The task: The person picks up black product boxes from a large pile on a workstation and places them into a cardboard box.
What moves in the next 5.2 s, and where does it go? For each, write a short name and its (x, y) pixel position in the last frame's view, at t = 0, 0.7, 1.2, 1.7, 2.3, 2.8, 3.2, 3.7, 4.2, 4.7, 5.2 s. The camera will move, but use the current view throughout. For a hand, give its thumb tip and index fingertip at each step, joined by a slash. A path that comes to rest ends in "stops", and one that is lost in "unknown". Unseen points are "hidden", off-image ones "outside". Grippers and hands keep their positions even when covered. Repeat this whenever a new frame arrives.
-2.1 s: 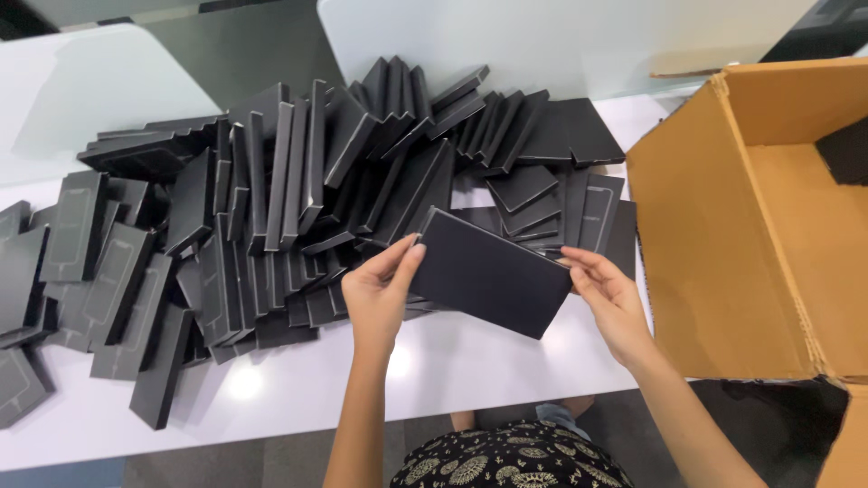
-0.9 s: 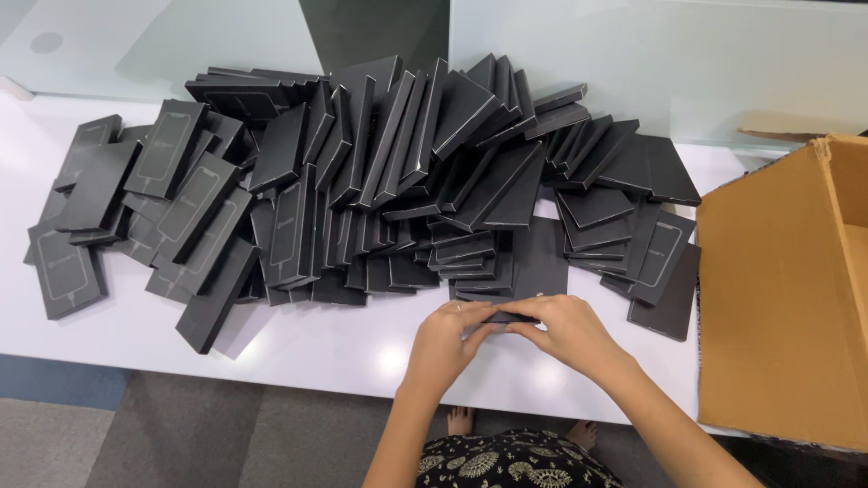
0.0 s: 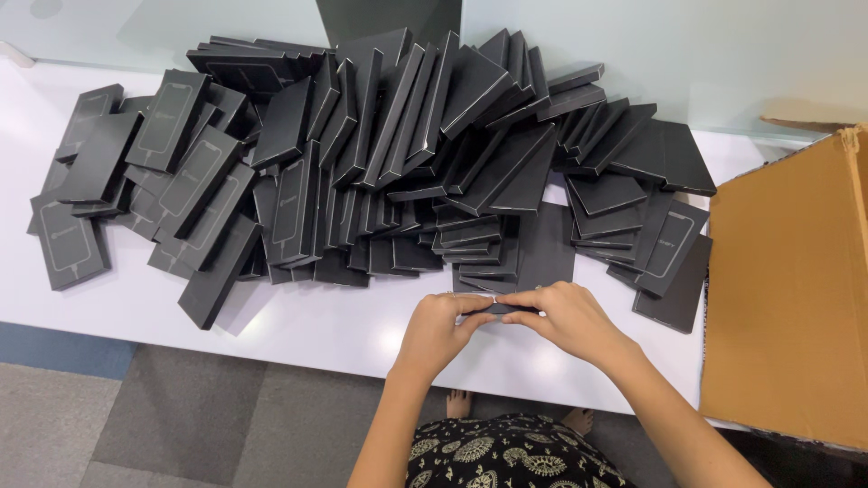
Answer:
slim black product box: (498, 309) (498, 309) (500, 304) (493, 300) (492, 298) (489, 297) (492, 294) (494, 292) (492, 295) (492, 301) (491, 312)
left hand: (490, 317)/(488, 300) (493, 310)/(489, 295) (488, 300)/(486, 289) (483, 286)/(480, 275) (481, 306)/(480, 268) (463, 296)/(475, 287) (465, 294)/(493, 294) (466, 290)/(499, 293) (467, 290)/(499, 290) (460, 303)/(494, 284) (467, 311)/(471, 290)
right hand: (504, 321)/(505, 302) (511, 306)/(507, 305) (511, 304)/(517, 281) (512, 303)/(511, 288) (515, 296)/(511, 283) (524, 298)/(508, 275) (540, 301)/(507, 268) (540, 292)/(507, 262) (514, 294)/(510, 263) (508, 305)/(511, 271) (515, 325)/(509, 300)

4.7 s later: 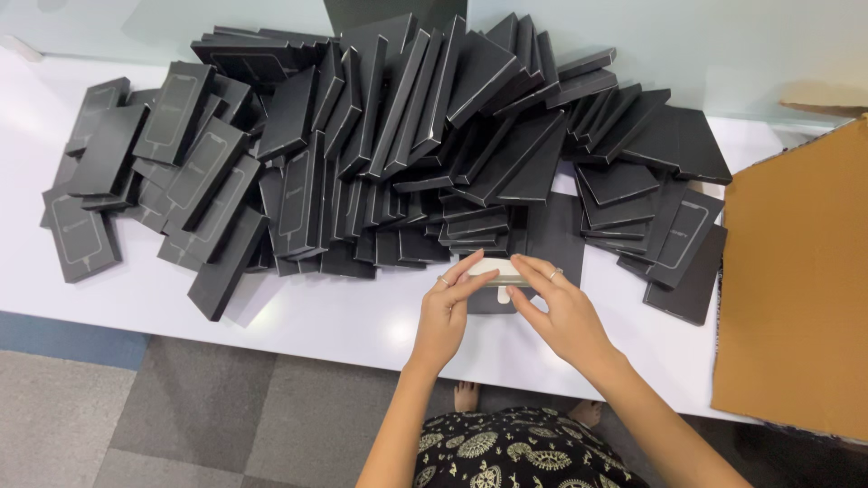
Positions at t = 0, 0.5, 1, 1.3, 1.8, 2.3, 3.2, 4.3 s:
slim black product box: (495, 289) (494, 300) (492, 315) (488, 307) (489, 297) stops
left hand: (463, 291)/(497, 272) (469, 299)/(474, 278) (474, 327)/(458, 286) (441, 308)/(449, 284) (465, 309)/(457, 281) (457, 303)/(455, 282) (491, 311)/(466, 272) (478, 302)/(469, 281)
right hand: (511, 292)/(514, 258) (518, 313)/(513, 288) (513, 319)/(508, 293) (531, 303)/(509, 284) (531, 298)/(507, 272) (528, 295)/(506, 270) (529, 285)/(510, 258) (522, 292)/(508, 273)

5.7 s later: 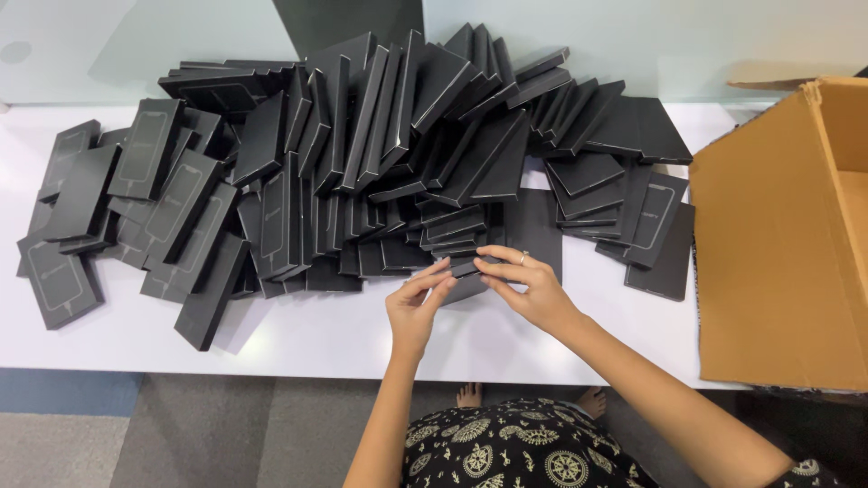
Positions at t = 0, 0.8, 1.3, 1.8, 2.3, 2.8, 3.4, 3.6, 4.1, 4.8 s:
slim black product box: (467, 277) (561, 247) (675, 215) outside outside outside outside stops
slim black product box: (666, 258) (666, 258) (666, 258) (666, 258) (666, 258) (666, 258) (666, 258) (666, 258) (666, 258) (650, 244)
left hand: (450, 284)/(449, 274) (489, 241)/(497, 235) (608, 194)/(605, 190) (824, 166)/(799, 152) (850, 165)/(836, 113) (855, 167)/(841, 111) (848, 159)/(828, 111) (857, 143)/(826, 114) (613, 242)/(596, 229) (610, 270)/(600, 279)
right hand: (486, 283)/(477, 263) (648, 236)/(668, 229) (809, 219)/(838, 218) outside outside outside outside outside (699, 251)/(705, 225) (655, 291)/(662, 267)

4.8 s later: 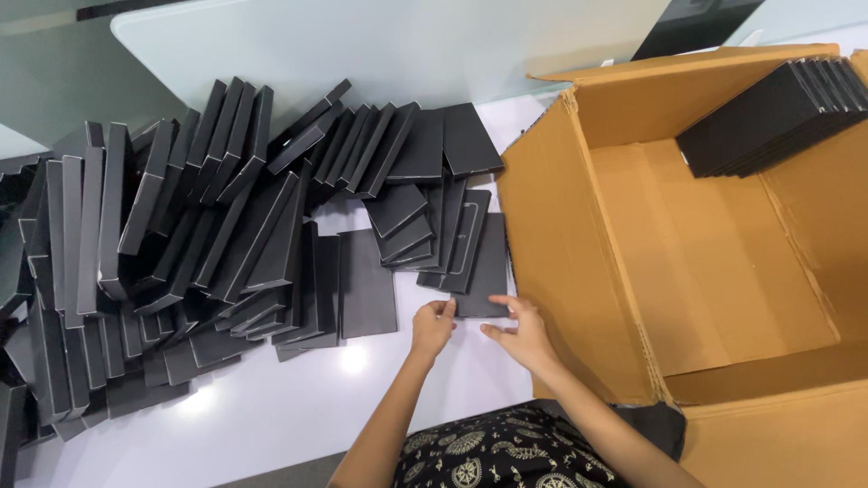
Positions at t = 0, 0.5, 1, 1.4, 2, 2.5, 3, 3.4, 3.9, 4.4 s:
slim black product box: (483, 271) (515, 264) (450, 274) (438, 276) (439, 307) (428, 323) (432, 328) (427, 324) (429, 317) (419, 317)
left hand: (453, 303)/(452, 310) (475, 302)/(466, 293) (371, 282)/(381, 275) (365, 302)/(358, 282) (423, 330)/(415, 310) (418, 340)/(415, 319) (423, 342)/(421, 326) (411, 327)/(412, 322) (407, 318)/(410, 312) (406, 308)/(399, 300)
right hand: (483, 328)/(491, 298) (520, 293)/(528, 262) (518, 283)/(547, 222) (476, 306)/(495, 248) (445, 334)/(437, 304) (442, 332)/(434, 312) (445, 335)/(437, 317) (433, 325)/(430, 311) (440, 323)/(437, 292) (439, 322)/(426, 304)

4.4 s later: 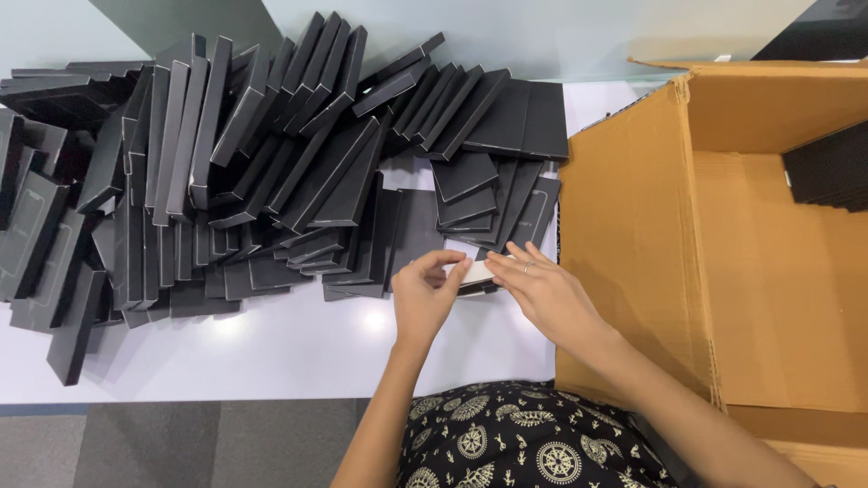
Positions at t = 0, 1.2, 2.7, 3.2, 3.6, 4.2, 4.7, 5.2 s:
slim black product box: (476, 278) (483, 266) (482, 260) (481, 264) stops
left hand: (470, 264)/(463, 255) (453, 279)/(471, 275) (450, 271)/(470, 267) (434, 262)/(426, 237) (452, 268)/(435, 238) (488, 275)/(455, 229) (493, 278)/(465, 229) (480, 275)/(478, 264)
right hand: (501, 283)/(490, 264) (545, 276)/(490, 248) (530, 254)/(520, 229) (540, 245)/(520, 231) (527, 258)/(517, 236) (518, 262)/(507, 241) (523, 260)/(507, 248) (513, 269)/(506, 257)

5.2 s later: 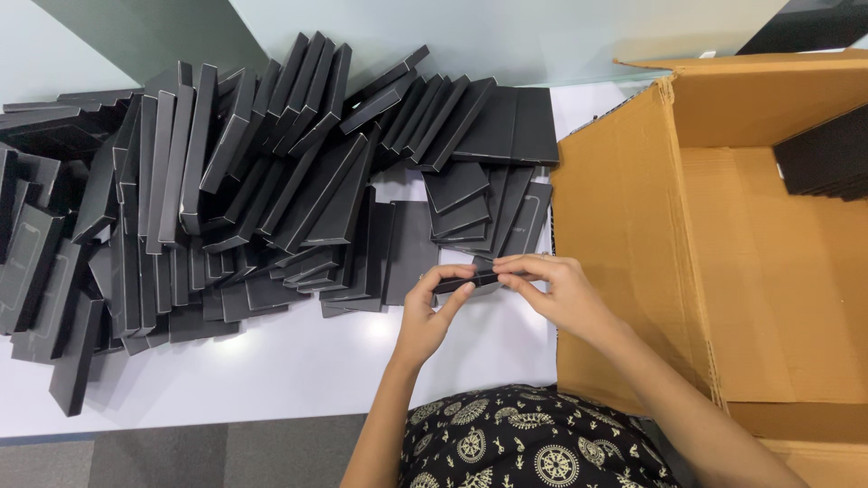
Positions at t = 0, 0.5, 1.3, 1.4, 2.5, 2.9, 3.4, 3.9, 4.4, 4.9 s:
slim black product box: (473, 283) (473, 282) (474, 280) (474, 278) (478, 280) (474, 284) (482, 258) (684, 195) outside outside
left hand: (471, 288)/(470, 276) (470, 290)/(473, 275) (470, 290)/(474, 274) (470, 291)/(474, 275) (449, 296)/(459, 273) (443, 285)/(447, 256) (403, 277)/(399, 260) (501, 219)/(515, 210) (688, 149)/(650, 105) (670, 162)/(672, 93)
right hand: (504, 280)/(497, 268) (504, 279)/(495, 266) (506, 278)/(498, 267) (506, 281)/(499, 269) (497, 287)/(496, 275) (493, 291)/(496, 279) (523, 269)/(530, 257) (768, 251)/(805, 261) outside outside

